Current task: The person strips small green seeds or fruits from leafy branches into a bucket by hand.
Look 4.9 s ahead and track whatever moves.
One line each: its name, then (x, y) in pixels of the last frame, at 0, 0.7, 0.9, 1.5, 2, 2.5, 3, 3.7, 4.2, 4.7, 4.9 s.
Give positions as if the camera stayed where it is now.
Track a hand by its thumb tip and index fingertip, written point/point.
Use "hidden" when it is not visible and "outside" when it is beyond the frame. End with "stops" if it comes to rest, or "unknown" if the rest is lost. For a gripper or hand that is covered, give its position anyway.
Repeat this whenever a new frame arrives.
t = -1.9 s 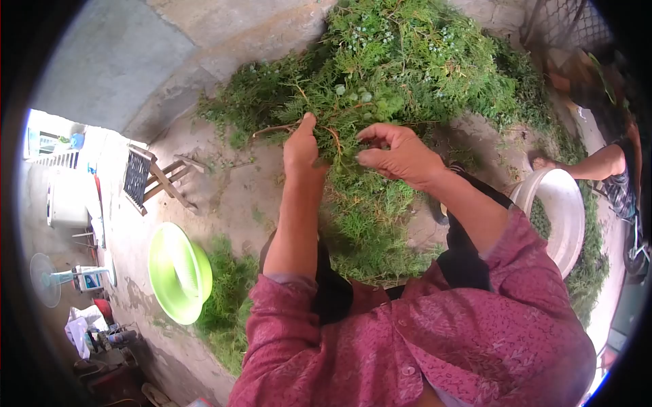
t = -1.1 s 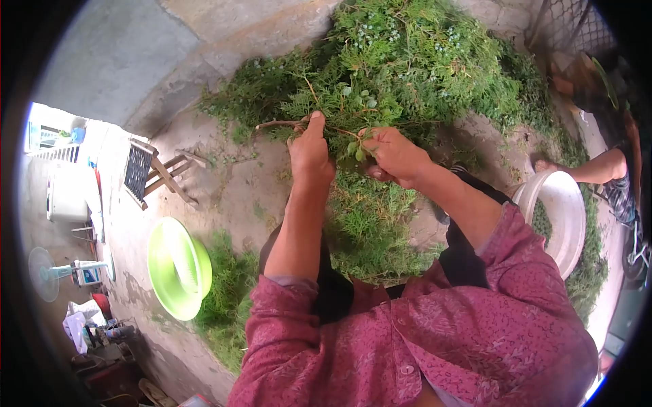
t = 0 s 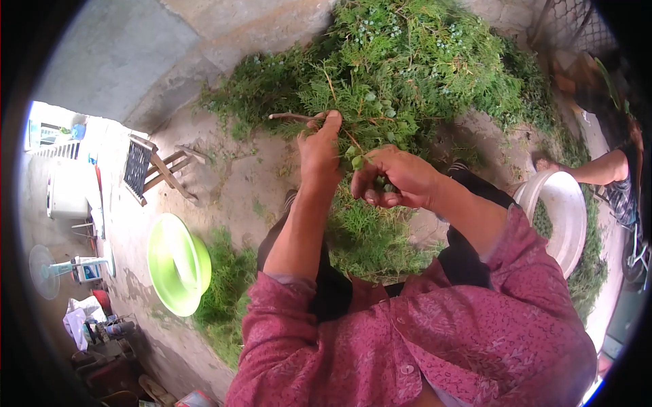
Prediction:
leafy cypress branch: (346, 110) (318, 104) (320, 104) (322, 112) (334, 111) (327, 121) (318, 125) (335, 151) (351, 208) (385, 250) (392, 248)
handful of green seeds: (384, 184) (377, 178) (375, 177) (369, 172) (372, 182) hidden hidden hidden hidden hidden hidden
left hand: (334, 112)/(329, 114) (296, 102)/(298, 105) (298, 104)/(294, 115) (304, 108)/(301, 119) (320, 113)/(305, 121) (302, 114)/(315, 111) (299, 118)/(312, 117) (308, 141)/(322, 140) (312, 218)/(321, 217) (330, 239)/(342, 243) (338, 236)/(351, 239)
right hand: (364, 166)/(359, 195) (368, 175)/(366, 170) (358, 162)/(356, 151) (355, 146)/(356, 160) (360, 162)/(363, 188) (368, 155)/(365, 157) (338, 151)/(342, 144) (351, 170)/(357, 177) (391, 264)/(382, 249) (396, 307)/(398, 305) (405, 305)/(403, 304)

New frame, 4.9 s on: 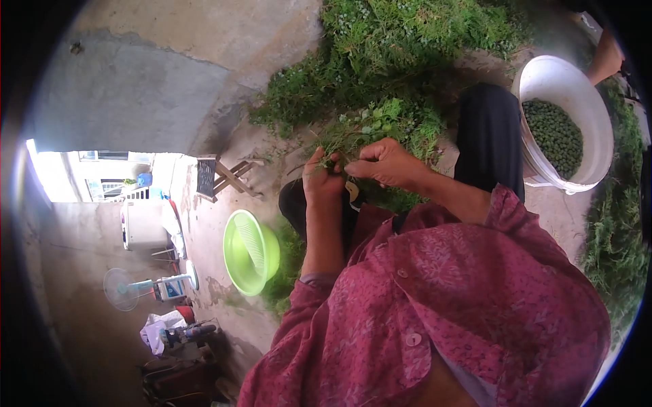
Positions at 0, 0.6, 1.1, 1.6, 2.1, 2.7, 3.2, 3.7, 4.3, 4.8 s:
leafy cypress branch: (344, 137) (340, 135) (349, 132) (357, 140) (343, 160) (336, 149) (303, 141) (311, 134) (318, 131) (323, 130)
left hand: (317, 146)/(325, 146) (309, 146)/(318, 142) (321, 137)/(335, 130) (329, 140)/(347, 133) (329, 168)/(347, 162) (332, 158)/(329, 161) (285, 153)/(299, 154) (288, 143)/(296, 142) (300, 141)/(312, 139) (303, 137)/(311, 139)
right hand: (351, 169)/(359, 177) (365, 153)/(359, 149) (359, 157)/(356, 153) (359, 168)/(358, 163) (341, 176)/(345, 169) (341, 184)/(345, 189) (546, 76)/(545, 59) (422, 117)/(419, 104) (339, 168)/(338, 152) (346, 170)/(345, 159)

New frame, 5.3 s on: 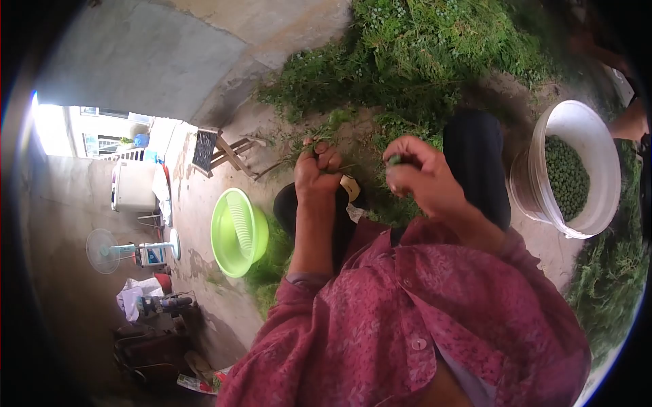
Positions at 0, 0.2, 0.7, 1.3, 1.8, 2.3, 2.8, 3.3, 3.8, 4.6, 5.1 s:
leafy cypress branch: (324, 132) (329, 130) (349, 129) (339, 129) (347, 116) (324, 75) (343, 61) (323, 61) (339, 50) (322, 59) (318, 64)
left hand: (310, 137)/(311, 138) (309, 140)/(307, 139) (324, 132)/(333, 134) (321, 143)/(332, 149) (338, 139)/(343, 133) (309, 86)/(316, 84) (346, 72)/(350, 85) (333, 67)/(335, 70) (346, 58)/(351, 62) (326, 58)/(332, 61) (318, 61)/(324, 66)
right hand: (389, 170)/(386, 159) (381, 171)/(371, 166) (369, 171)/(367, 167) (587, 140)/(591, 127) (414, 99)/(411, 82) (358, 83)/(358, 72) (358, 77)/(357, 71) (350, 67)/(358, 54) (360, 56)/(362, 54) (353, 67)/(360, 66) (362, 50)/(360, 53)

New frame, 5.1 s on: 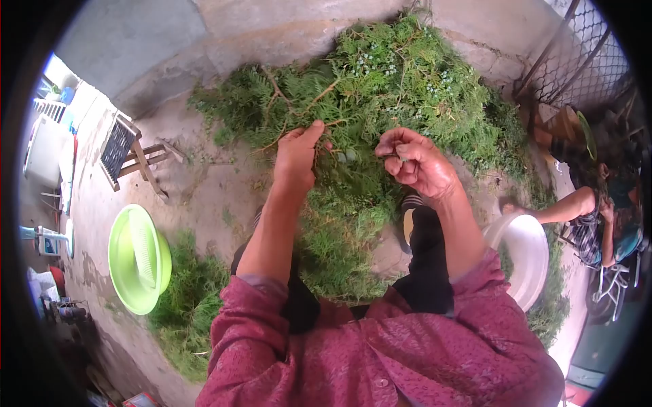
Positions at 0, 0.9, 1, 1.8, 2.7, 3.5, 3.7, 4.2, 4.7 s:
leafy cypress branch: (314, 122) (334, 121) (336, 123) (320, 124) (315, 125) (303, 126) (297, 127) (290, 115) (276, 116)
left hand: (316, 119)/(319, 127) (346, 135)/(345, 146) (348, 137)/(346, 150) (331, 129)/(332, 137) (327, 129)/(327, 135) (309, 121)/(314, 126) (293, 117)/(301, 119) (269, 113)/(285, 109) (272, 109)/(292, 107)
right hand: (396, 147)/(389, 147) (358, 161)/(362, 158) (360, 161)/(365, 158) (356, 156)/(362, 162) (356, 161)/(358, 163) (350, 163)/(351, 160) (381, 173)/(377, 170) (525, 255)/(533, 242) (308, 156)/(317, 150)

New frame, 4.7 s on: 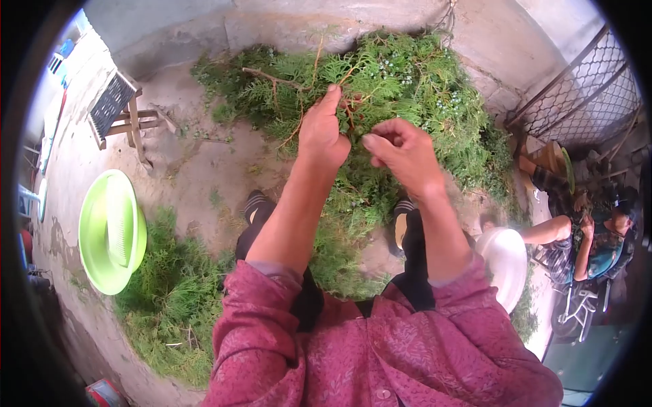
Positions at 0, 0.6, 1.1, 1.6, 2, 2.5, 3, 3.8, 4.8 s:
leafy cypress branch: (331, 94) (323, 97) (322, 92) (359, 105) (391, 119) (404, 134) (409, 139) (376, 105) (385, 104)
handful of green seeds: hidden hidden (395, 156) (400, 133) hidden hidden hidden hidden (429, 148)
left hand: (330, 86)/(349, 89) (326, 88)/(340, 89) (293, 84)/(314, 84) (327, 78)/(358, 79) (355, 79)/(395, 99) (384, 93)/(407, 125) (416, 130)/(415, 120) (371, 114)/(375, 112) (377, 114)/(373, 123)
right hand: (371, 138)/(373, 135) (352, 130)/(356, 131) (405, 150)/(392, 151) (410, 126)/(397, 121) (401, 143)/(385, 150) (397, 157)/(389, 166) (423, 139)/(424, 139) (411, 136)/(408, 133) (436, 131)/(421, 136)

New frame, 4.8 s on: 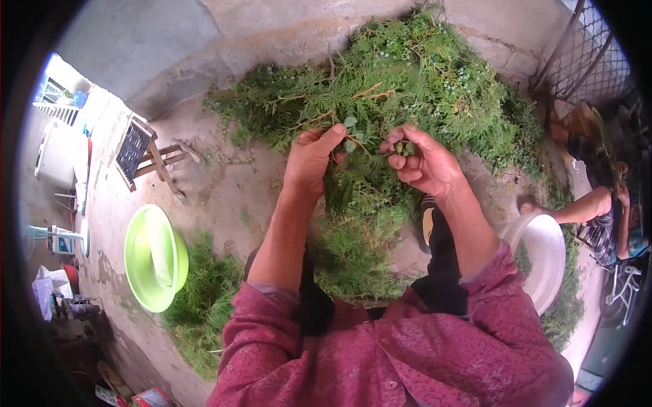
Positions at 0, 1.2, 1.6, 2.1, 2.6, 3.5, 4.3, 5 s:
leafy cypress branch: (341, 114) (362, 124) (340, 123) (353, 128) (395, 140) (369, 191) stops
handful of green seeds: (404, 149) hidden (407, 157) (374, 165) hidden hidden hidden hidden
left hand: (340, 125)/(340, 134) (365, 148)/(363, 156) (344, 137)/(343, 144) (353, 148)/(355, 157) (353, 191)/(346, 191) (312, 184)/(302, 166) (355, 257)/(356, 245) (351, 230)/(354, 215)
right hand: (407, 128)/(394, 137) (373, 144)/(377, 151) (400, 135)/(394, 134) (355, 172)/(370, 165) (510, 189)/(505, 186) (366, 231)/(361, 216) (343, 282)/(343, 274) (367, 215)/(374, 210)

